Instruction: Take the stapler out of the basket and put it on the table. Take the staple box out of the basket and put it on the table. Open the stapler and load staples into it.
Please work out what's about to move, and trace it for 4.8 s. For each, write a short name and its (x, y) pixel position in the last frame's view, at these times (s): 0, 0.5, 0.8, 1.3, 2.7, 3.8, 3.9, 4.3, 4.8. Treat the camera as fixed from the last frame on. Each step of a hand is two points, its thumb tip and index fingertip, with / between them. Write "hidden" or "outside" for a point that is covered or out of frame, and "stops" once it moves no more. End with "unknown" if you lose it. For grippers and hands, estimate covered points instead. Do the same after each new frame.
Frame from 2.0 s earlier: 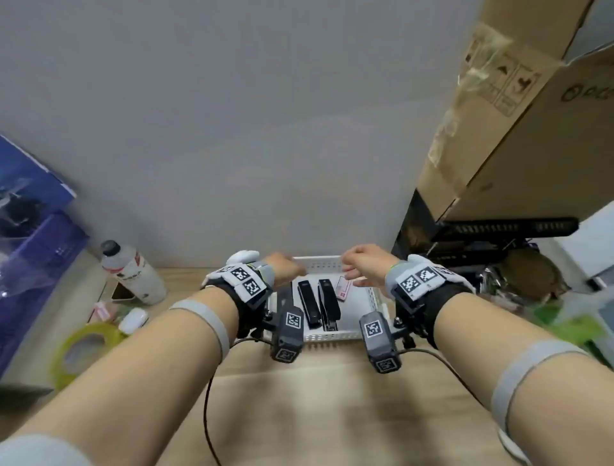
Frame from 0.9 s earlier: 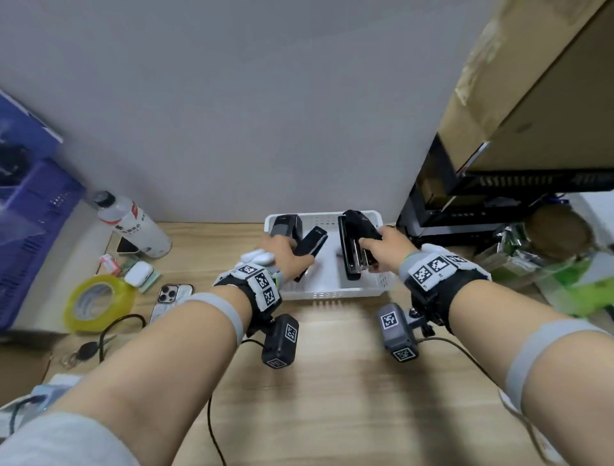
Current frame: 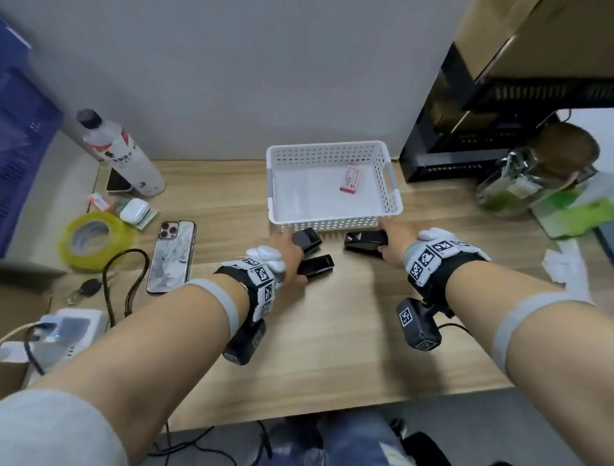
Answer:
small black stapler: (315, 266) (308, 274) (308, 274) (308, 274) (287, 263) (299, 265) (298, 265) (305, 262) (305, 262)
large grey-black stapler: (305, 241) (307, 245) (293, 248) (295, 245) (286, 229) stops
red and white staple box: (350, 180) (350, 180) (349, 180) (349, 195) (321, 306) (321, 306) (321, 306) (324, 302) (308, 288)
left hand: (305, 277)/(288, 264) (313, 251)/(314, 239) (280, 210)/(258, 203) (301, 256)/(286, 241) (294, 282)/(286, 268) (283, 280)/(272, 270) (281, 281)/(267, 270) (323, 315)/(304, 299) (306, 308)/(303, 290)
right hand: (382, 247)/(382, 235) (373, 211)/(369, 211) (363, 189)/(352, 169) (353, 189)/(354, 182) (296, 286)/(287, 266) (344, 266)/(345, 263) (343, 267)/(343, 263) (345, 281)/(337, 282) (323, 299)/(316, 287)

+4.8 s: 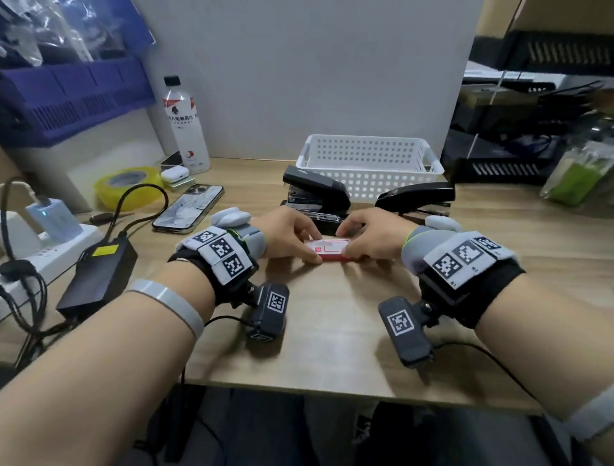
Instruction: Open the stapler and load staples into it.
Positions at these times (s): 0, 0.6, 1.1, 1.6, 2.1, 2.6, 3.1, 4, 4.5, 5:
red and white staple box: (328, 249) (360, 243) stops
strip of metal staples: hidden hidden hidden hidden (322, 218) (308, 199) (296, 196) (291, 206) (284, 218) (280, 205)
left hand: (323, 258)/(322, 241) (310, 259)/(307, 238) (318, 251)/(319, 242) (318, 252)/(317, 245) (320, 223)/(316, 226) (303, 198)/(316, 201) (291, 199)/(305, 194) (282, 202)/(288, 198) (283, 204)/(292, 201) (279, 198)/(286, 196)
right hand: (345, 251)/(338, 237) (378, 241)/(363, 238) (373, 240)/(359, 237) (368, 231)/(364, 226) (329, 221)/(322, 214) (307, 198)/(308, 194) (293, 187)/(297, 189) (300, 214)/(295, 205) (290, 223)/(285, 215) (286, 212)/(285, 207)

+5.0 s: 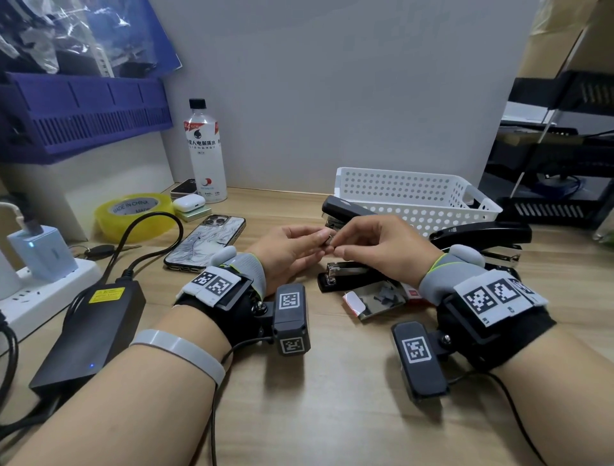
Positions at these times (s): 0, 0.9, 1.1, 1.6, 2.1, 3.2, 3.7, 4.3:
strip of metal staples: (328, 243) (338, 245) (335, 242) (338, 243) (336, 242) (338, 240) (340, 239) (336, 245)
left hand: (327, 234)/(333, 232) (334, 245)/(342, 238) (333, 245)/(341, 238) (332, 243)/(339, 237) (331, 243)/(338, 236) (334, 243)/(339, 237) (337, 242)/(339, 237) (338, 237)/(344, 242)
right hand: (336, 252)/(334, 245) (346, 242)/(342, 240) (337, 250)/(340, 240) (343, 254)/(345, 247) (345, 270)/(345, 262) (352, 231)/(349, 240) (340, 245)/(346, 239) (340, 247)/(343, 241)

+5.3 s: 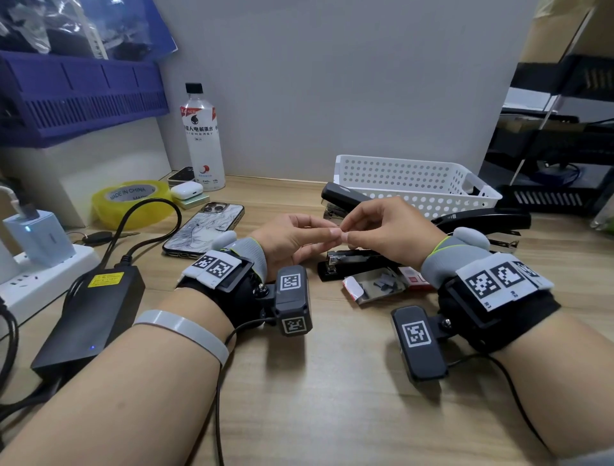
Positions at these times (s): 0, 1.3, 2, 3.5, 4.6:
strip of metal staples: (342, 235) (343, 225) (339, 228) (357, 251) (348, 212)
left hand: (337, 234)/(337, 230) (339, 224)/(339, 229) (341, 226)/(344, 235) (328, 201)/(338, 222) (348, 214)/(349, 218)
right hand: (343, 236)/(341, 232) (345, 234)/(344, 223) (341, 229)/(343, 223) (359, 247)/(359, 242) (349, 213)/(351, 212)

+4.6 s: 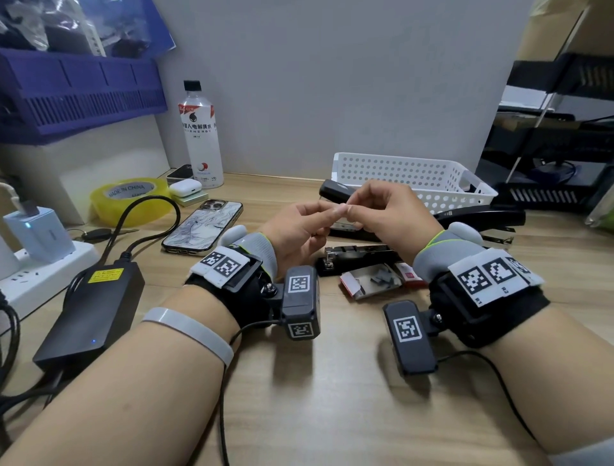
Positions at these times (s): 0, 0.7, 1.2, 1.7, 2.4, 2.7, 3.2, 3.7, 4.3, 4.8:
small black stapler: (355, 259) (355, 259) (358, 261) (358, 260) (358, 260) (361, 259) (361, 259) (374, 253) (357, 246) (351, 250)
strip of metal staples: (345, 208) (358, 232) (364, 249) (360, 252) (360, 252) (360, 252) hidden hidden hidden hidden
left hand: (345, 210)/(346, 214) (356, 234)/(354, 235) (352, 255)/(356, 240) (352, 256)/(356, 240) (351, 254)/(355, 239) (334, 226)/(343, 223) (360, 249)/(395, 250) (352, 256)/(361, 239) (338, 252)/(338, 243) (331, 221)/(345, 225)
right hand: (346, 209)/(349, 209) (362, 232)/(363, 230) (370, 248)/(371, 246) (370, 218)/(369, 234) (380, 205)/(382, 236) (390, 190)/(386, 215) (396, 197)/(390, 213) (408, 213)/(403, 224) (369, 206)/(377, 184) (343, 240)/(339, 229)

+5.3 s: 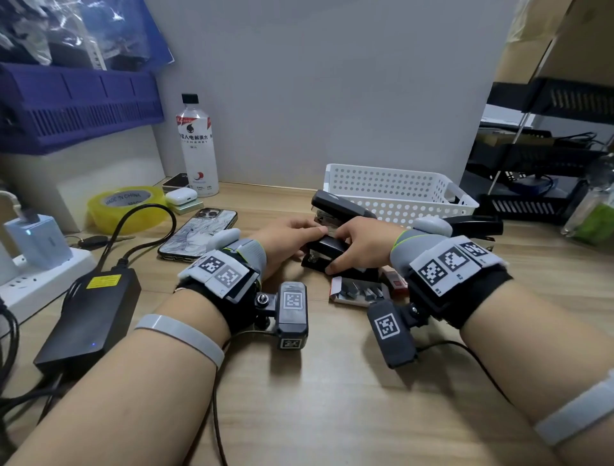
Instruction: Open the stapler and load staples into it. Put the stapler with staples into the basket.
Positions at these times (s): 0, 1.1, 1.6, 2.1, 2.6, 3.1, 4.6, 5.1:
small black stapler: (334, 258) (340, 162) (337, 183) (337, 187) (339, 186) stops
large grey-black stapler: (341, 212) (341, 212) (333, 213) (331, 212) (343, 234) (342, 231) (386, 223) (386, 223)
inner tray of staple box: (359, 292) (359, 292) (359, 292) (359, 292) (359, 292) (359, 292) (377, 305) (372, 302)
left hand: (325, 231)/(328, 232) (294, 148)/(300, 175) (325, 209)/(321, 198) (322, 207)/(320, 199) (324, 248)/(326, 233) (309, 239)/(302, 235) (372, 304)/(370, 289) (366, 294)/(363, 288)
right hand: (325, 270)/(335, 262) (326, 147)/(327, 163) (329, 178)/(334, 177) (337, 182)/(342, 186) (320, 231)/(318, 212) (383, 181)/(376, 168) (369, 305)/(371, 286) (378, 302)/(368, 284)

